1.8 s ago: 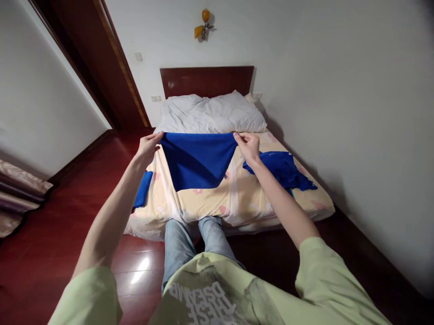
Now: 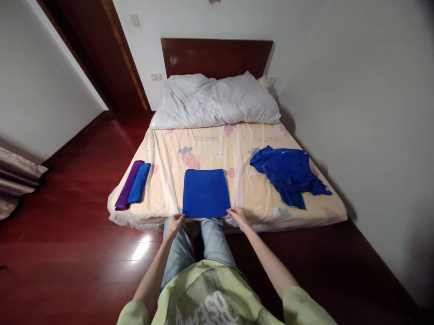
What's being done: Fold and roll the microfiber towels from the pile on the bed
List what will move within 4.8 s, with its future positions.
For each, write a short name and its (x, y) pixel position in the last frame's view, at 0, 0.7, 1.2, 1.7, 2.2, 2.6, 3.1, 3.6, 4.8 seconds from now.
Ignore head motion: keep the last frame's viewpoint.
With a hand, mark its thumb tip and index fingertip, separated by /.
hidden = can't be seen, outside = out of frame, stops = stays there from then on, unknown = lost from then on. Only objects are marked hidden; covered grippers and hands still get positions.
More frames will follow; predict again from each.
blue microfiber towel: (206, 193) (207, 195) (207, 196) (207, 195) (206, 195) (207, 195) (207, 195) (205, 184) (205, 177)
right hand: (225, 206)/(230, 209) (229, 215)/(231, 216) (231, 205)/(232, 206) unknown

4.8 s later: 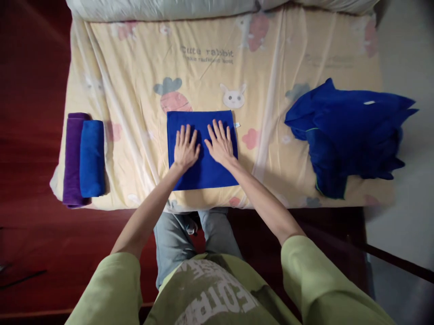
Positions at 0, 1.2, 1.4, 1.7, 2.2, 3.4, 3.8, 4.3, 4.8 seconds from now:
blue microfiber towel: (202, 151) (202, 151) (202, 151) (202, 151) (204, 149) (203, 159) stops
left hand: (200, 145)/(196, 130) (185, 185)/(182, 167) (183, 192)/(183, 175) (176, 193)/(181, 181) (171, 189)/(179, 181) (171, 185)/(170, 185) (172, 186)/(171, 186) (172, 185)/(171, 183) (172, 185)/(171, 182)
right hand: (206, 143)/(208, 126) (224, 183)/(225, 166) (228, 187)/(226, 172) (237, 187)/(228, 180) (242, 183)/(231, 179) (239, 179)/(238, 180) stops

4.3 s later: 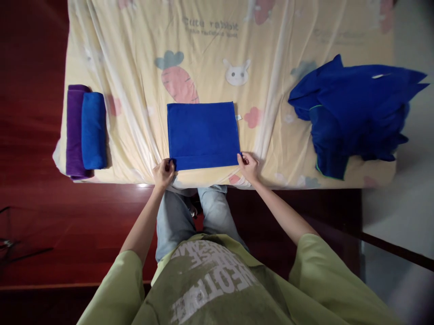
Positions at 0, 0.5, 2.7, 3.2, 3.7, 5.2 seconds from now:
left hand: (172, 162)/(172, 161) (172, 162)/(172, 159) (169, 161)/(164, 156) (170, 162)/(169, 160) (169, 163)/(171, 159) (176, 166)/(177, 154)
right hand: (239, 155)/(238, 158) (239, 154)/(239, 156) (241, 156)/(238, 156) (240, 154)/(238, 154) (240, 154)/(239, 152) (236, 162)/(232, 150)

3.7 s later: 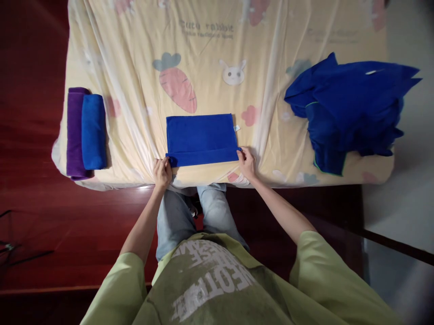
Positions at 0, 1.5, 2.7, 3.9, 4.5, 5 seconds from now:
blue microfiber towel: (201, 141) (201, 140) (202, 149) (201, 148) (202, 152) (203, 156)
right hand: (238, 151)/(237, 150) (234, 160)/(229, 148) (235, 154)/(236, 150) (231, 162)/(229, 148) (236, 154)/(234, 149) (236, 153)/(238, 147)

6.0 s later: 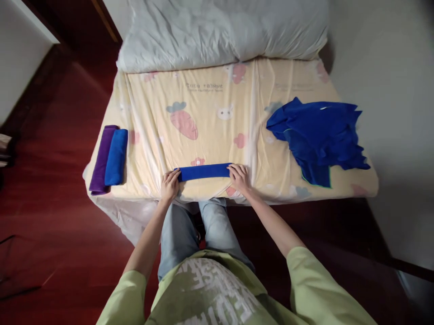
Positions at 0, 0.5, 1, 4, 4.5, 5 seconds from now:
blue microfiber towel: (204, 172) (204, 171) (159, 174) (94, 165) stops
blue microfiber towel: hidden hidden hidden (354, 129) (283, 186) (231, 214)
left hand: (179, 179)/(182, 173) (180, 175)/(183, 171) (139, 200)/(146, 193) unknown
right hand: (231, 172)/(225, 169) (230, 172)/(225, 166) (190, 151)/(182, 149) (347, 110)/(358, 81) (221, 198)/(214, 176) (169, 260)/(155, 259)

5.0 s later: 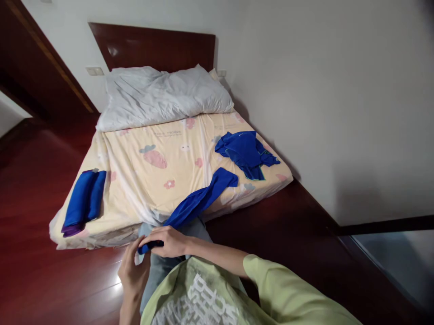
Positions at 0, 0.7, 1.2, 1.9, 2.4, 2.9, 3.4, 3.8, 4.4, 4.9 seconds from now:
blue microfiber towel: (193, 203) (158, 257) (123, 279) (130, 252) (161, 224) (175, 205) (180, 202) (173, 168) (170, 176) (175, 187)
left hand: (145, 248)/(144, 237) (92, 318)/(82, 323) outside outside (6, 247)/(4, 248) (2, 230)/(9, 228) (53, 204)/(59, 207) (69, 160)/(67, 164) (104, 201)/(103, 205) (111, 223)/(112, 224)
right hand: (149, 249)/(137, 248) (171, 237)/(166, 240) (201, 219)/(190, 218) (229, 206)/(228, 203) (247, 179)/(245, 177) unknown

